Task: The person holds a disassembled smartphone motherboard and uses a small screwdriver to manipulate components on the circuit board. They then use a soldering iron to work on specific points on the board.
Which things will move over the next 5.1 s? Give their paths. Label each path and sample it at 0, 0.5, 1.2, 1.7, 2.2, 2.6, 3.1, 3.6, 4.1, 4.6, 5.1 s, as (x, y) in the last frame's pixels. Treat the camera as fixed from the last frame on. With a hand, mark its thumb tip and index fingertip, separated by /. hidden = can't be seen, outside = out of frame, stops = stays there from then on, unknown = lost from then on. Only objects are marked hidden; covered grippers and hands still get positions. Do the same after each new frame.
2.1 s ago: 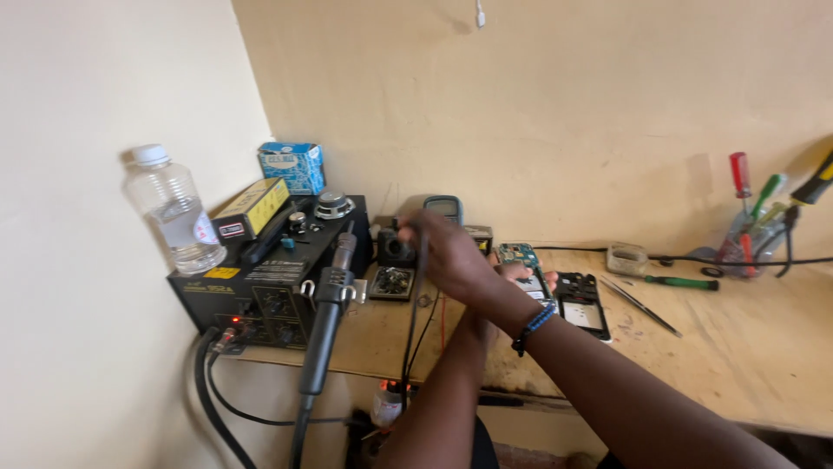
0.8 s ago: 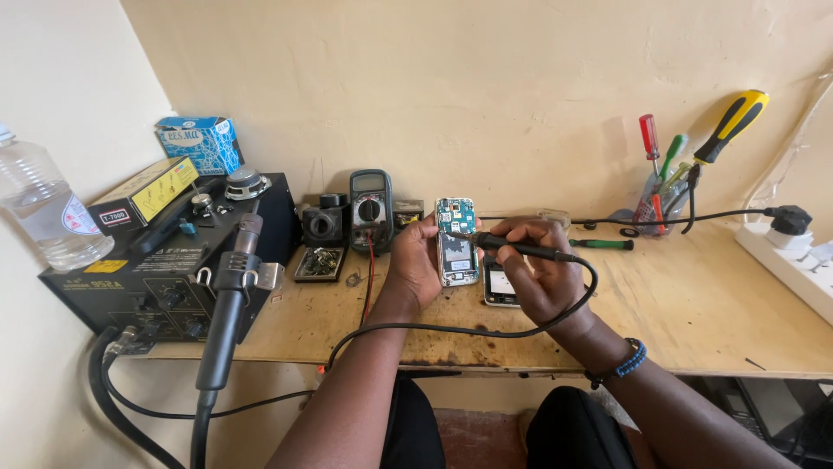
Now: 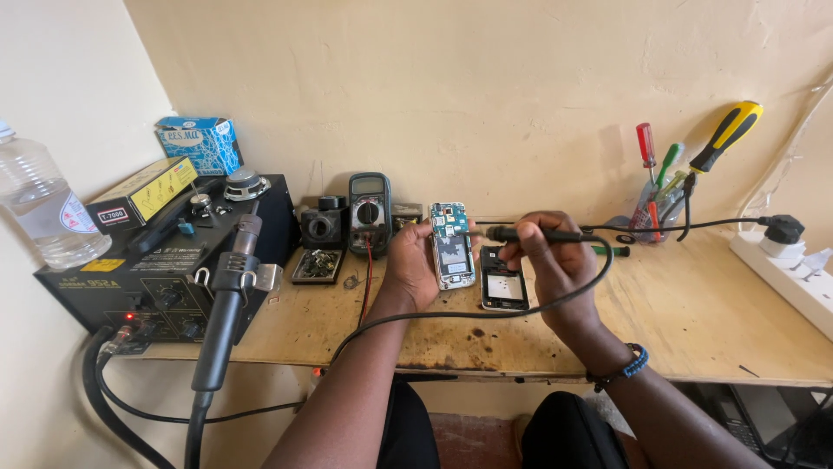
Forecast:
black corded soldering iron: (521, 234) (533, 243) (506, 248) (505, 251) (501, 252) (500, 253) (501, 254) (501, 255) (511, 251) (527, 233) (527, 231)
left hand: (436, 228)/(458, 209) (452, 238)/(454, 223) (436, 239)/(449, 217) (434, 242)/(452, 205) (435, 240)/(452, 202) (435, 240)/(452, 202) (436, 239)/(452, 202) (437, 239)/(453, 202) (436, 239)/(453, 201) (430, 230)/(451, 207) (430, 224)/(454, 209)
right hand: (531, 227)/(520, 230) (523, 235)/(536, 239) (493, 253)/(500, 240) (494, 256)/(498, 248) (491, 260)/(493, 252) (491, 259)/(493, 251) (491, 258)/(494, 251) (491, 260)/(493, 251) (501, 255)/(503, 248) (518, 235)/(524, 229) (507, 234)/(511, 221)

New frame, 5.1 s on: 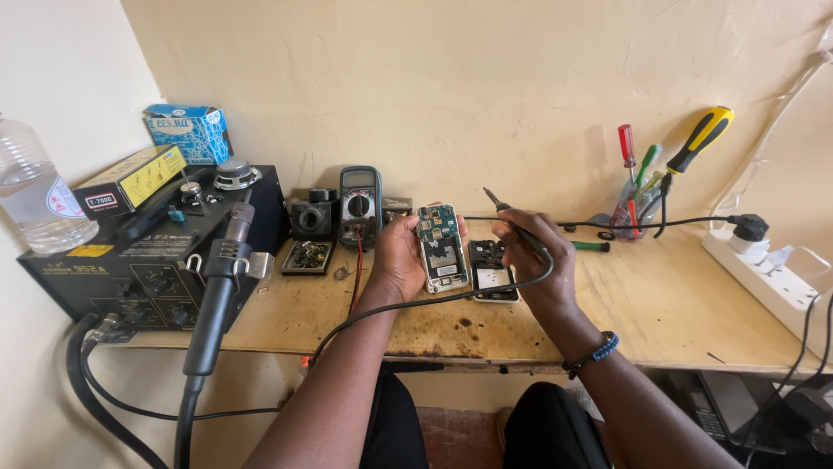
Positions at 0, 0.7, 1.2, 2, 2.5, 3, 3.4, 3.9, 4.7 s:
opened smartphone with exposed green motherboard: (442, 246) (438, 238) (445, 230) (431, 221) stops
black corded soldering iron: (515, 224) (491, 220) (501, 217) (524, 230) (518, 239) (508, 252) stops
left hand: (421, 217)/(444, 203) (413, 209)/(433, 203) (454, 255)/(449, 219) (444, 254)/(429, 207) (442, 254)/(423, 201) stops
right hand: (496, 226)/(500, 214) (462, 269)/(471, 222) (473, 256)/(482, 216) (504, 227)/(509, 218) (512, 228)/(511, 229) (493, 246)/(495, 241) stops

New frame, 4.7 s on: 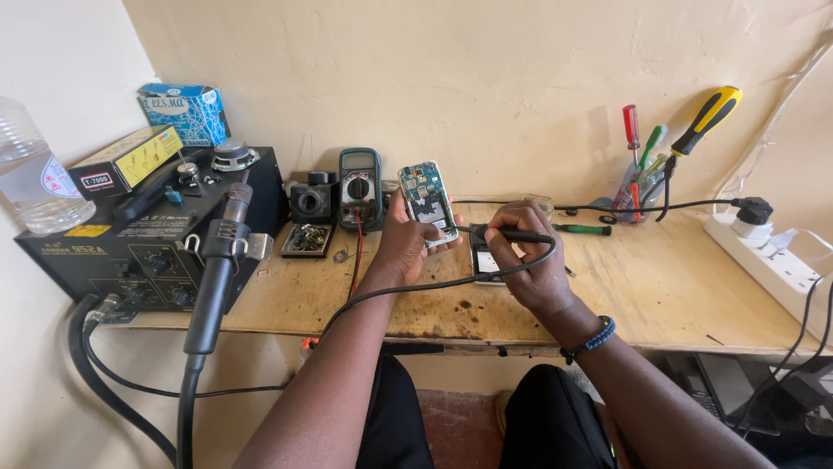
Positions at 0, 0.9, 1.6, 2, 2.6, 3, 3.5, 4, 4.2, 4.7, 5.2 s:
black corded soldering iron: (504, 234) (503, 235) (504, 234) (502, 235) (506, 234) (506, 234) (514, 230) (519, 226) (517, 226) (505, 236) (501, 236)
left hand: (441, 238)/(421, 181) (447, 234)/(423, 182) (446, 237)/(426, 187) (445, 236)/(427, 188) (447, 235)/(429, 192) (446, 233)/(427, 192) (461, 232)/(427, 193) (454, 226)/(422, 192) (445, 226)/(421, 193) stops
right hand: (492, 228)/(495, 227) (490, 230)/(491, 229) (493, 227)/(494, 226) (491, 229)/(492, 228) (495, 226)/(496, 226) (493, 227)/(495, 227) (497, 223)/(502, 222) (508, 217)/(509, 216) (506, 216)/(508, 216) (492, 229)/(495, 227) (487, 232)/(490, 230)

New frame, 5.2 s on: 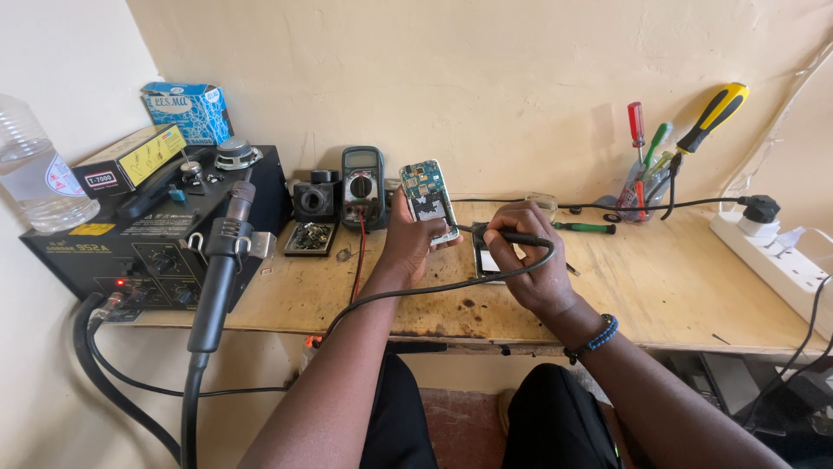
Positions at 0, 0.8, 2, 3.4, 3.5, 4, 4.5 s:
black corded soldering iron: (504, 234) (506, 235) (513, 231) (515, 214) stops
left hand: (446, 229)/(418, 180) (446, 230)/(417, 179) (453, 226)/(418, 179) (435, 210)/(426, 182) (437, 210)/(428, 180) (442, 211)/(436, 178) (445, 213)/(438, 179)
right hand: (490, 230)/(493, 229) (492, 229)/(495, 227) (499, 223)/(502, 221) (502, 211)/(503, 204) stops

